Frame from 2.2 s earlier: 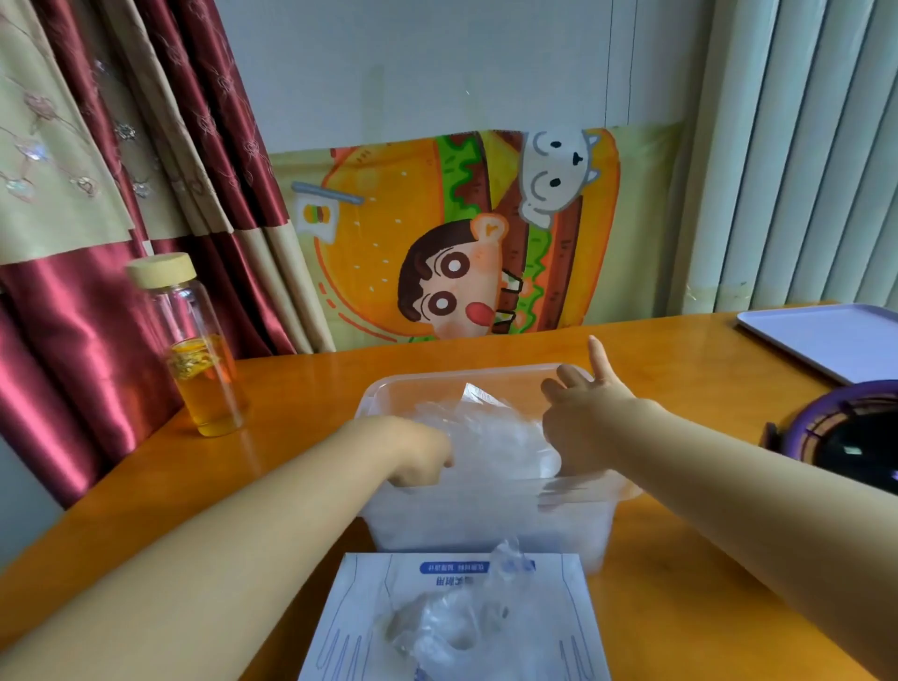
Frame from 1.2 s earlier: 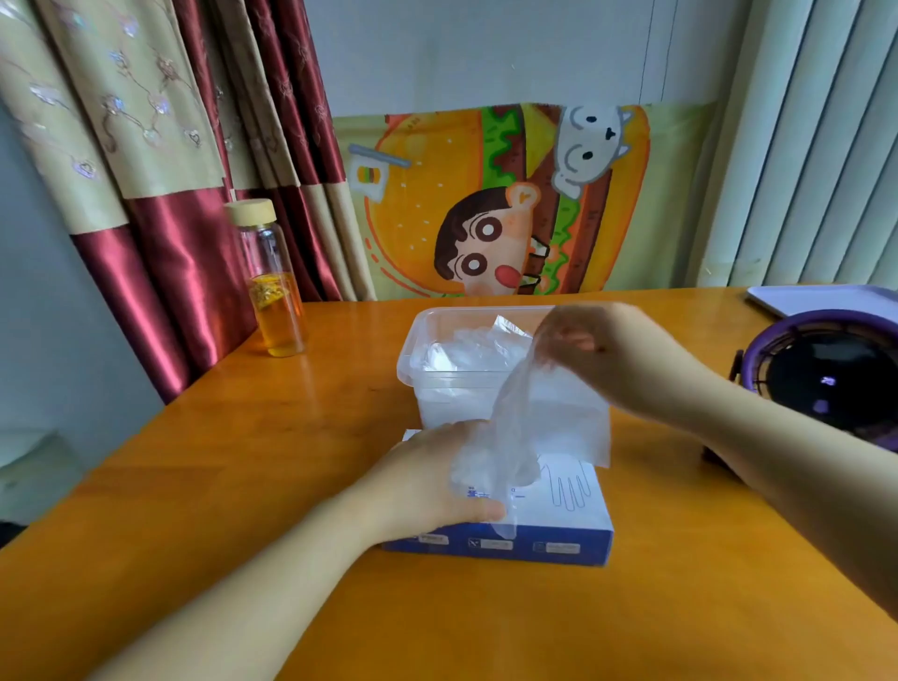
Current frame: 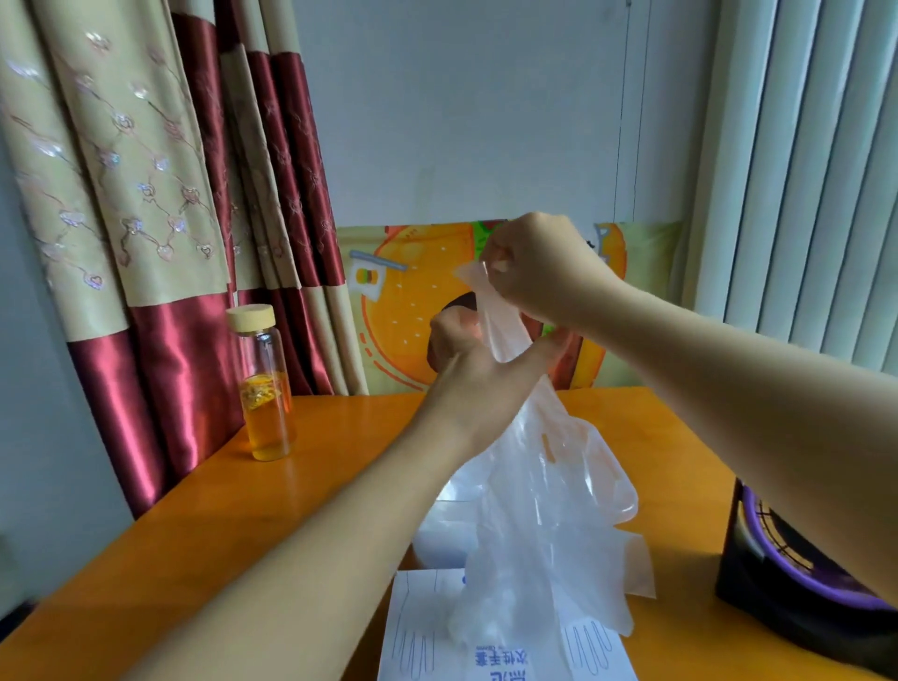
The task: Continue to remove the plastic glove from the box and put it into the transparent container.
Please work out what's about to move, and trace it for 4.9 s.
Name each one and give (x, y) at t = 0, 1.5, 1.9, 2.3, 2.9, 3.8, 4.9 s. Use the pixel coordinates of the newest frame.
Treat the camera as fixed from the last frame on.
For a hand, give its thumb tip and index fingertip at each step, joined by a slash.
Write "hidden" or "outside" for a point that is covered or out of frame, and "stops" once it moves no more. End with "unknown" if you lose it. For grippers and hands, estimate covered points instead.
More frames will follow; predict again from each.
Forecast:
clear plastic glove: (526, 421) (472, 361) (513, 455) (516, 465) (508, 487) hidden hidden
clear plastic glove: hidden (567, 555) (567, 555) (567, 555) (567, 555) (567, 555) (472, 412)
left hand: (561, 329)/(484, 312) (395, 327)/(397, 312) (497, 448)/(510, 410) (493, 502)/(496, 464) (501, 464)/(493, 469) (545, 492)/(541, 471) (424, 355)/(438, 358)
right hand: (500, 250)/(480, 263) (514, 342)/(510, 309) (541, 455)/(534, 410) (551, 476)/(539, 437) (529, 441)/(516, 423) (570, 480)/(538, 477) (546, 601)/(557, 593)

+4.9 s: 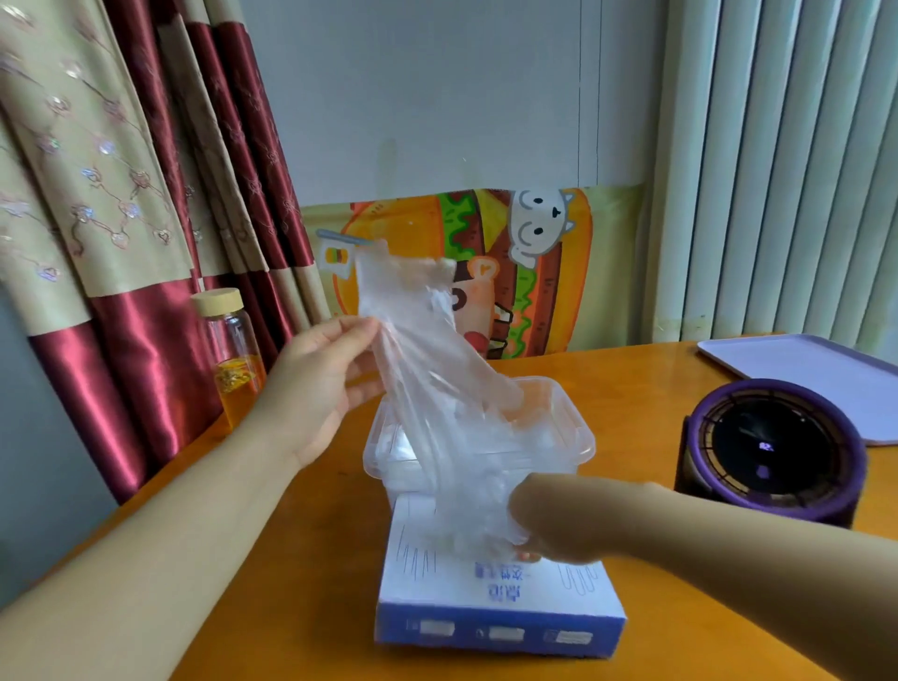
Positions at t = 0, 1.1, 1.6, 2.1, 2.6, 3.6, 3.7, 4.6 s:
clear plastic glove: (428, 372) (485, 392) (434, 375) (487, 421) (487, 446) hidden hidden hidden
clear plastic glove: hidden (539, 528) (539, 528) (539, 528) (539, 528) (539, 528) (539, 528) (455, 393)
left hand: (377, 321)/(390, 322) (432, 301)/(460, 310) (378, 320)/(387, 312) (472, 409)/(463, 364) (449, 471)/(469, 434) (510, 492)/(518, 454) (501, 544)/(512, 485) (442, 351)/(442, 353)
right hand: (509, 541)/(521, 534) (437, 291)/(419, 282) (435, 302)/(408, 271) (492, 394)/(504, 379) (508, 444)/(514, 402) (565, 554)/(481, 472) (613, 602)/(486, 473) (499, 350)/(493, 375)

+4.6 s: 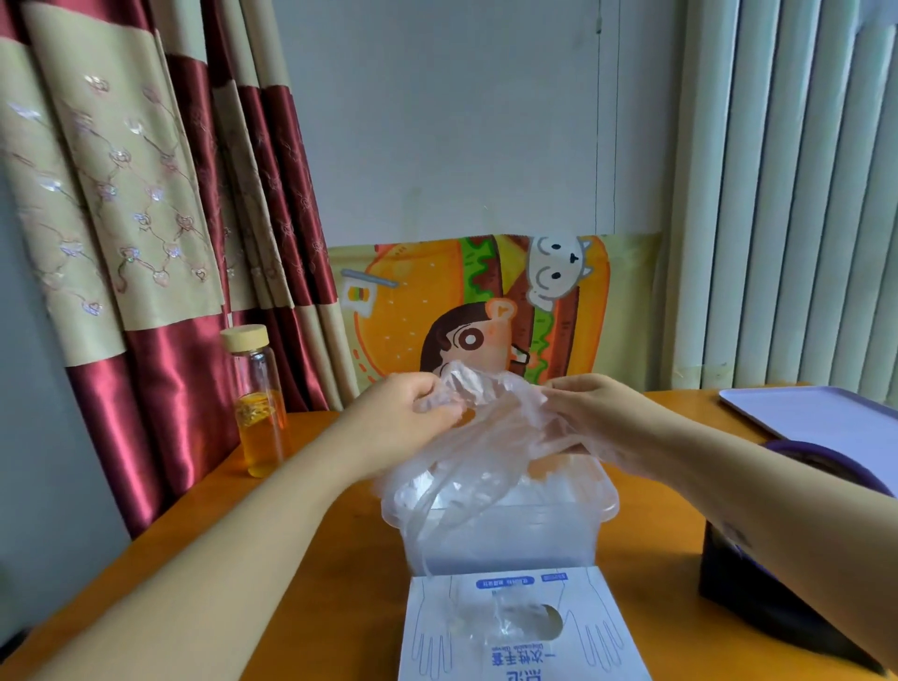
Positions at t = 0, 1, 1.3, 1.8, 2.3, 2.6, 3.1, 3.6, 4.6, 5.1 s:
clear plastic glove: (477, 442) (474, 477) (504, 484) (506, 485) hidden hidden hidden hidden hidden hidden
clear plastic glove: hidden hidden hidden hidden (502, 617) (501, 615) (539, 525) (558, 528) (512, 510) (435, 486)
left hand: (467, 402)/(466, 403) (499, 392)/(505, 361) (454, 507)/(493, 488) (483, 510)/(483, 484) (502, 572)/(514, 529) (522, 661)/(518, 592) (524, 665)/(507, 563) (506, 606)/(477, 493) (517, 465)/(527, 467) (402, 422)/(417, 417)
right hand: (522, 401)/(516, 426) (535, 467)/(518, 427) (548, 505)/(539, 476) (540, 506)/(538, 469) (506, 608)/(499, 567) (490, 575)/(487, 578) (536, 406)/(545, 427) (527, 424)/(520, 420) (516, 429)/(499, 394) (434, 423)/(448, 387)

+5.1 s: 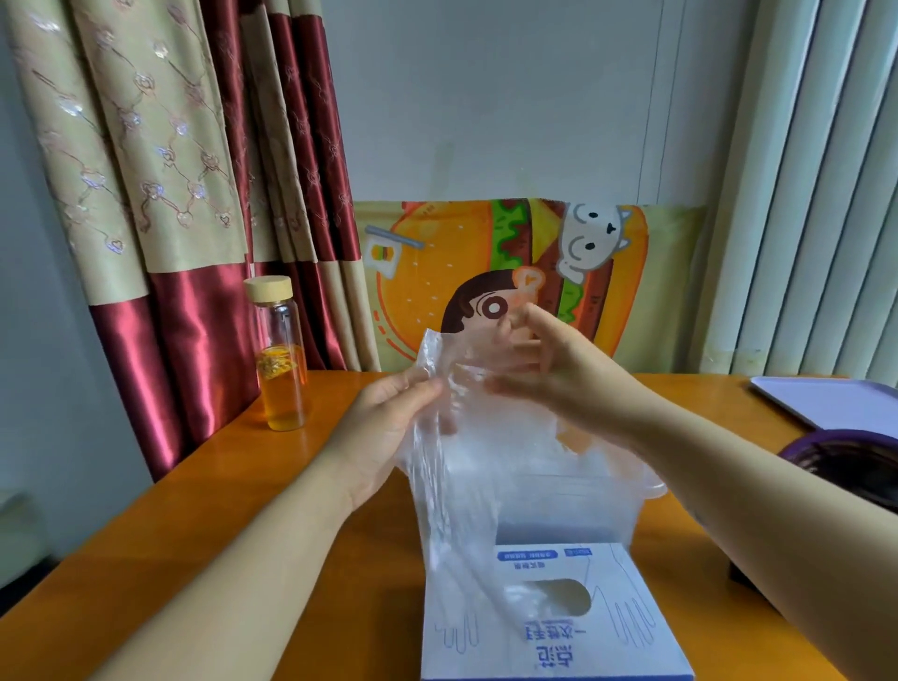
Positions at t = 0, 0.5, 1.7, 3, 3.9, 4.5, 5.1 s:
clear plastic glove: (477, 449) (443, 437) (531, 446) hidden hidden hidden hidden
clear plastic glove: hidden hidden hidden (508, 597) (524, 584) (538, 596) (570, 546)
left hand: (441, 382)/(457, 378) (360, 396)/(348, 383) (506, 476)/(481, 484) (545, 653)/(513, 539) (544, 658)/(519, 542) (552, 655)/(535, 585) (548, 658)/(531, 592)
right hand: (479, 384)/(495, 348) (501, 402)/(490, 379) (589, 480)/(585, 447) (530, 591)/(526, 597) (522, 554)/(531, 567) (532, 543)/(536, 559) (554, 481)/(560, 424)

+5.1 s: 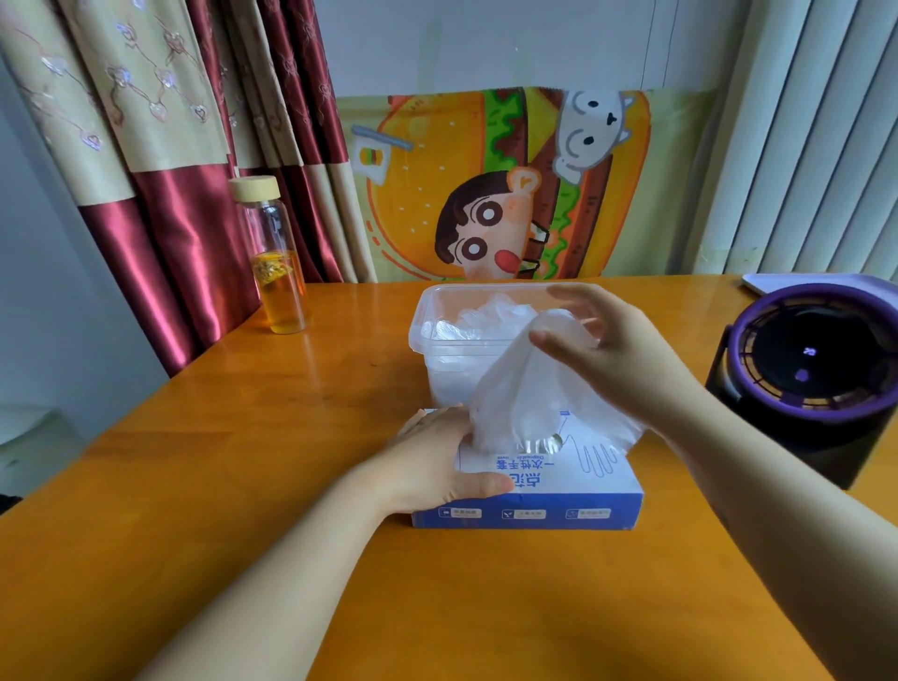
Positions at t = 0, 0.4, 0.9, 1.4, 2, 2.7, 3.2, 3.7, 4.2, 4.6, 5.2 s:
clear plastic glove: (540, 386) (565, 396) (553, 376) (536, 305) (511, 219) (502, 308) (517, 324) (517, 331) hidden hidden hidden
clear plastic glove: hidden hidden hidden (571, 420) (571, 420) (571, 420) (571, 420) (571, 420) (571, 420) (570, 373) (521, 248)
left hand: (520, 477)/(509, 435) (534, 421)/(509, 372) (528, 336)/(531, 326) (507, 206)/(537, 246) (455, 151)/(462, 139) (417, 212)/(424, 167) (483, 365)/(502, 338) (488, 358)/(491, 338) (575, 375)/(580, 333) (557, 348)/(554, 349) (542, 161)/(534, 155)
right hand: (526, 329)/(536, 284) (575, 331)/(572, 339) (578, 339)/(566, 332) (570, 372)/(560, 315) (609, 171)/(636, 149) (552, 327)/(546, 272) (539, 328)/(532, 291) (540, 357)/(522, 315) (617, 404)/(605, 363) (633, 302)/(629, 308) (557, 93)/(566, 128)

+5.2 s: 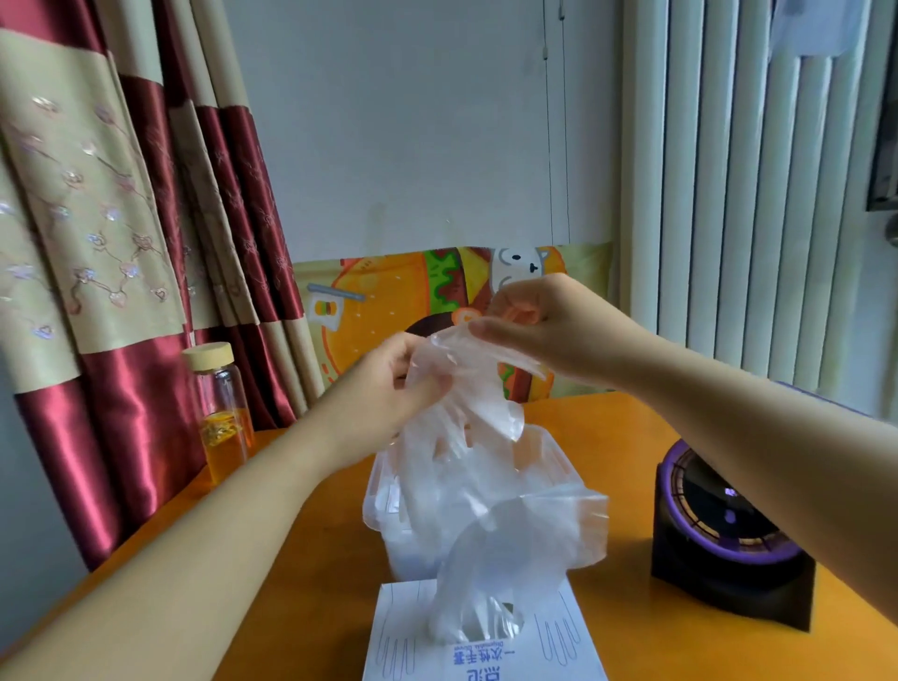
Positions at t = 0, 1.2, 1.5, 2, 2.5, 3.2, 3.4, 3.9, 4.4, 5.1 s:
clear plastic glove: (456, 428) (441, 426) (445, 408) (443, 432) (473, 487) hidden hidden hidden hidden hidden
clear plastic glove: (519, 550) (519, 550) (519, 550) (519, 550) (519, 550) (519, 550) (519, 550) (517, 530) (517, 488) (533, 433)
blue and white glove box: (484, 636) (484, 636) (484, 636) (484, 636) (484, 636) (484, 636) (484, 636) (484, 636) (531, 627) (516, 627)
left hand: (460, 369)/(456, 354) (416, 378)/(430, 392) (434, 363)/(450, 373) (383, 337)/(393, 316) (461, 511)/(451, 482) (448, 464)/(453, 462) (505, 451)/(500, 470) (499, 485)/(501, 497) (506, 426)/(501, 365) (453, 531)/(473, 488)
right hand: (465, 320)/(477, 338) (467, 339)/(470, 364) (466, 358)/(452, 346) (485, 417)/(473, 397) (522, 479)/(517, 459) (491, 451)/(490, 448) (509, 479)/(495, 474) (543, 477)/(524, 460) (464, 369)/(471, 391) (483, 319)/(523, 341)

